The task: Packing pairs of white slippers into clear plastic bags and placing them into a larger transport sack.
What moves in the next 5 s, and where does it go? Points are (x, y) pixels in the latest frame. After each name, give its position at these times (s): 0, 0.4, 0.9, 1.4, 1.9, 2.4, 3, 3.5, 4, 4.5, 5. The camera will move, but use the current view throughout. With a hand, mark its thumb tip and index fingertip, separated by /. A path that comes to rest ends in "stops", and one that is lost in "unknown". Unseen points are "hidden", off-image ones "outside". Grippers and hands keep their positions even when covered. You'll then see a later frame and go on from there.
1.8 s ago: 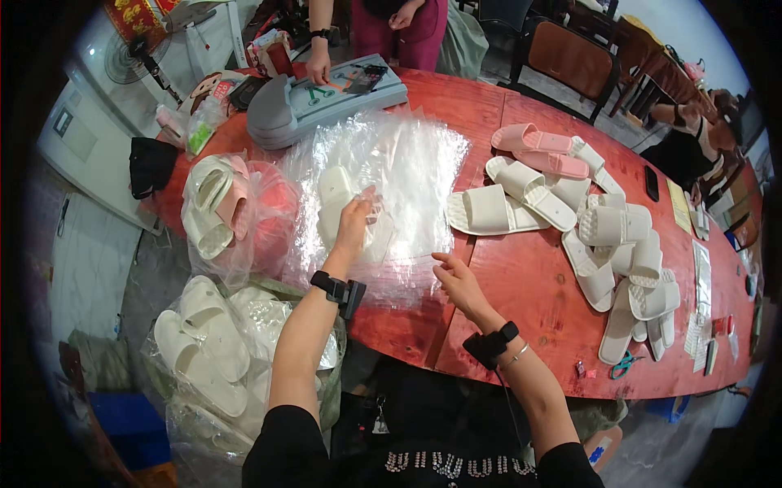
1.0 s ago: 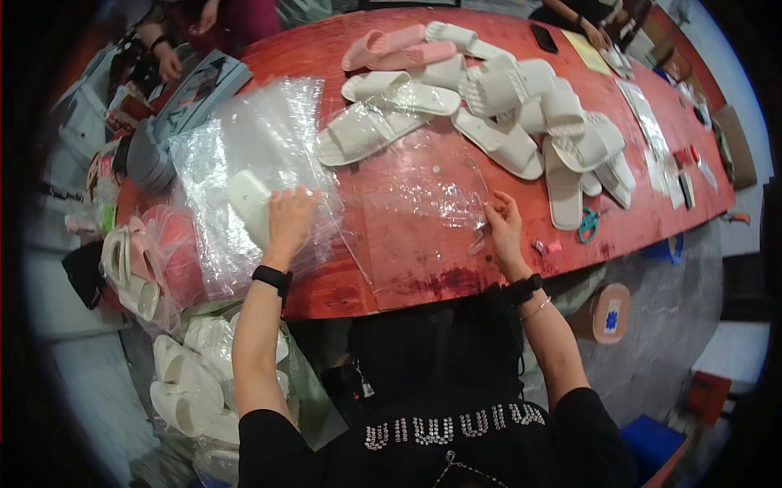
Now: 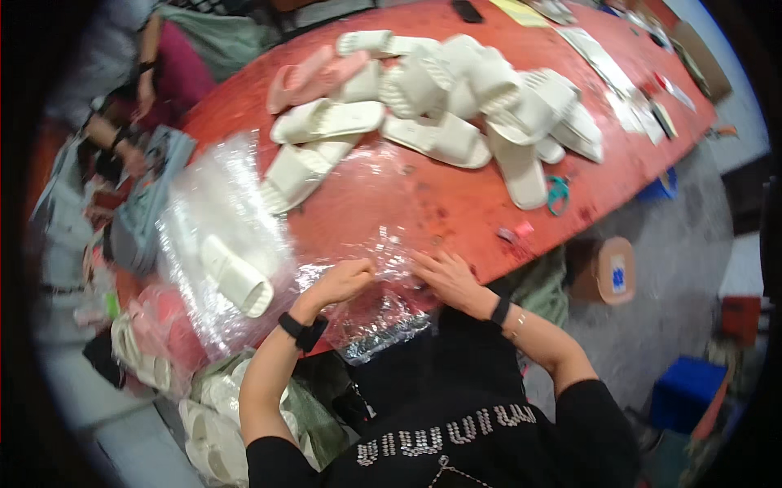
clear plastic bag: (363, 259) (386, 261) (386, 259) (396, 221) (446, 236) (456, 249) (399, 257) (350, 227) (348, 260) (347, 229) (353, 239)
pair of white slippers: (318, 144) (318, 144) (317, 152) (241, 224) (378, 208) (345, 215) (269, 209) (386, 313) (430, 350) (386, 328) (389, 357)
left hand: (370, 276)/(371, 278) (316, 153)/(310, 126) (296, 153)/(300, 141) (240, 184)/(242, 174) (321, 247)/(335, 232) (356, 210)/(350, 206) (256, 231)/(255, 218) (358, 314)/(364, 294) (393, 354)/(403, 329) (364, 329)/(360, 305) (363, 369)/(367, 348)
right hand: (429, 283)/(416, 272) (462, 294)/(442, 279) (453, 323)/(437, 308) (432, 301)/(439, 298) (438, 328)/(445, 315) (435, 321)/(432, 307) (435, 319)/(420, 307) (421, 271)/(404, 257) (413, 268)/(391, 239) (437, 265)/(392, 251) (401, 281)/(372, 238)

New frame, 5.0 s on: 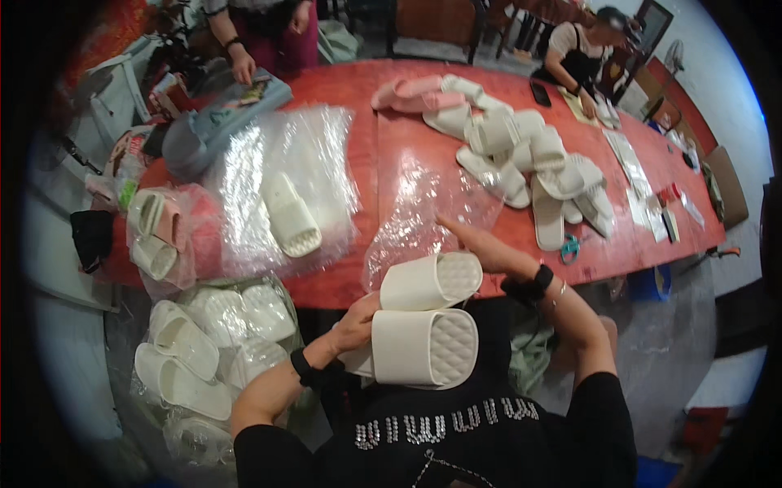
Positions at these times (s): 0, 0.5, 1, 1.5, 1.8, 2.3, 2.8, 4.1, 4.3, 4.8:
clear plastic bag: (428, 213) (466, 226) (407, 248) (411, 248) (412, 251) (397, 267) (414, 246) (508, 349) (512, 351) (546, 384)
pair of white slippers: (418, 320) (394, 286) (402, 262) (399, 231) (407, 237) (394, 242) (422, 240) (514, 346) (517, 348) (546, 384)
green woven sack: (532, 355) (532, 355) (532, 355) (532, 355) (532, 355) (532, 355) (532, 355) (534, 366) (504, 371) (574, 364)
left hand: (395, 319)/(405, 302) (374, 278)/(381, 260) (376, 275)/(380, 264) (391, 229)/(385, 226) (409, 258)/(406, 252) (374, 243)/(350, 231) (372, 263)/(376, 256) (503, 343)/(518, 323) (505, 347)/(520, 326) (520, 380)/(544, 375)
right hand: (451, 259)/(441, 219) (458, 288)/(425, 265) (425, 357)/(380, 345) (460, 307)/(438, 282) (455, 322)/(442, 307) (431, 285)/(442, 271) (401, 311)/(415, 280) (510, 384)/(519, 375) (493, 384)/(507, 392) (595, 400)/(588, 388)

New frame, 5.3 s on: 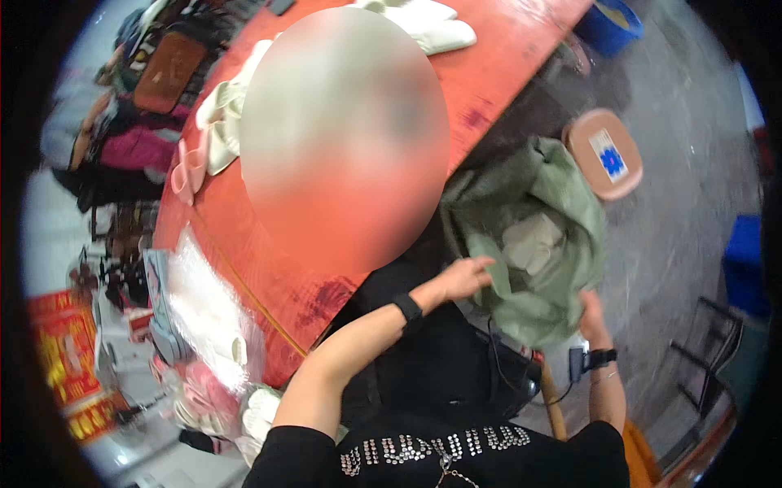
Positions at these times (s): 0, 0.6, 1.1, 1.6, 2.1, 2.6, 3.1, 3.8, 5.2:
green woven sack: (528, 238) (502, 231) stops
pair of white slippers: hidden (223, 124) (234, 138) (212, 201) (217, 267) (265, 273) (244, 277) stops
white slipper: (275, 154) (275, 154) (275, 154) (299, 182) (302, 211) (284, 221) stops
left hand: (490, 279)/(492, 262) (268, 178)/(262, 160) (268, 161)/(268, 148) (238, 245)/(241, 233) (212, 274)/(208, 250) (265, 295)/(273, 282) (244, 282)/(248, 274) (242, 327)/(231, 318) (244, 309)/(239, 311)
right hand: (587, 290)/(576, 284) (425, 255)/(417, 235) (322, 246)/(327, 216) (298, 200)/(307, 179) (317, 230)/(323, 205) (293, 303)/(290, 282) (302, 286)/(283, 254) (330, 335)/(319, 320) (260, 359)/(249, 340)

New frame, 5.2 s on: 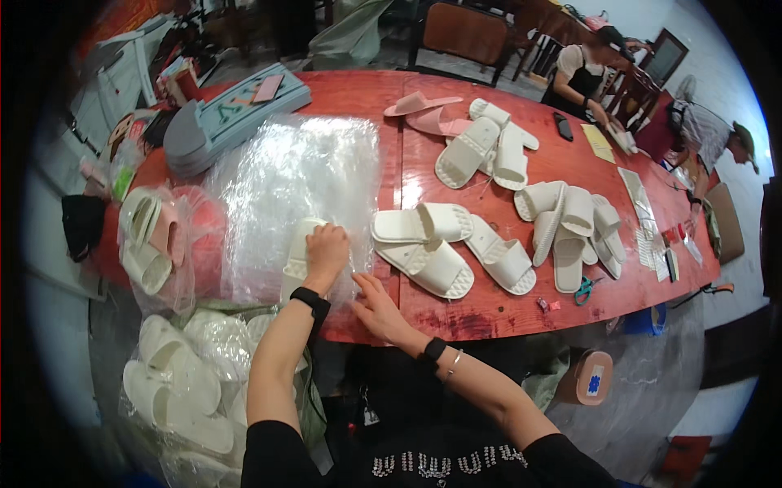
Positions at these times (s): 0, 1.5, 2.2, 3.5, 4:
clear plastic bag: (312, 207) (441, 181) (458, 246) (503, 303) (488, 331)
left hand: (350, 243)/(340, 236) (311, 251)/(307, 236) (362, 248)/(365, 230) (485, 305)/(480, 307) (412, 241)/(422, 216)
right hand: (351, 303)/(354, 276) (479, 227)/(477, 222) (512, 279)/(509, 260) (534, 337)/(534, 335) (535, 355)/(525, 347)

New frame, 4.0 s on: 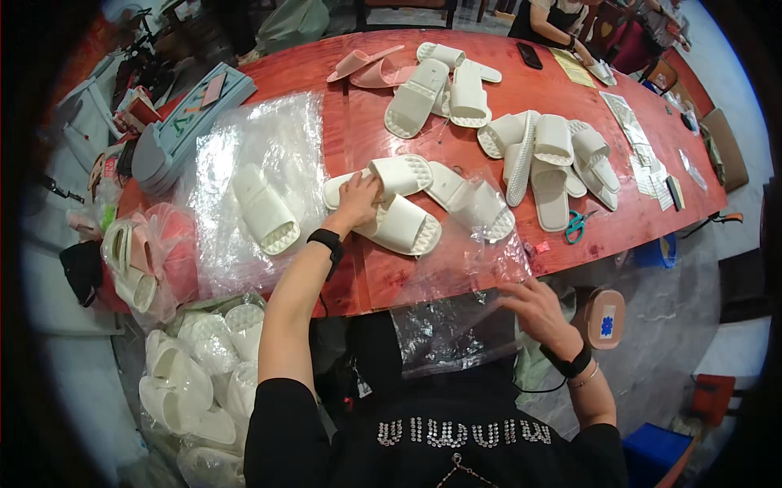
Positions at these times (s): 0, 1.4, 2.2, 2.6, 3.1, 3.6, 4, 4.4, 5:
pair of white slippers: (386, 201) (398, 304) (413, 247) (394, 226) (396, 249) (419, 274) (540, 292) (549, 311) (530, 316)
clear plastic bag: (462, 287) (434, 247) (410, 257) (397, 254) (393, 261) (412, 285) (531, 298) (540, 315) (521, 322)
left hand: (373, 203)/(379, 176) (386, 300)/(403, 290) (394, 265)/(385, 248) (407, 273)/(393, 250) (366, 284)/(351, 269) (385, 306)/(382, 286) (495, 329)/(492, 282) (519, 322)/(532, 297) (514, 321)/(516, 300)
right hand: (518, 309)/(504, 301) (477, 257)/(447, 226) (409, 367)/(363, 363) (446, 321)/(418, 311) (423, 290)/(423, 300) (392, 345)/(389, 329) (463, 372)/(449, 358) (568, 346)/(561, 340) (508, 353)/(534, 349)

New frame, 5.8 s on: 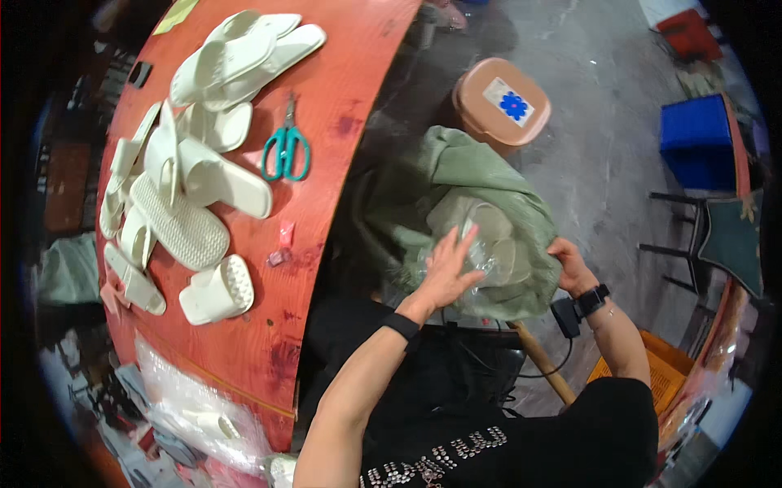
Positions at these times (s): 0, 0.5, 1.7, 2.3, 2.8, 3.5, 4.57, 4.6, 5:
green woven sack: (470, 220) (432, 222) (397, 311) (397, 311) (397, 311) (397, 311) hidden hidden hidden
white slipper: (178, 222) (178, 222) (190, 283) (196, 320) (224, 279) (250, 348) (257, 351) (253, 357) (209, 343)
white slipper: (162, 155) (162, 155) (174, 145) (105, 216) (75, 284) (144, 421) (221, 398) (223, 404) (236, 408)
left hand: (480, 272)/(471, 227) (268, 250)/(253, 233) (177, 284)/(175, 282) (167, 313)/(169, 308) (225, 278)/(220, 264) (227, 372)/(209, 361) (256, 365)/(248, 365) (249, 369)/(246, 369) (244, 377)/(245, 370)
right hand: (552, 248)/(533, 242) (488, 238)/(483, 213) (209, 149)/(215, 159) (156, 190)/(158, 196) (116, 260)/(121, 266) (159, 385)/(173, 385) (225, 359)/(200, 310) (213, 364)/(184, 314) (284, 372)/(259, 373)

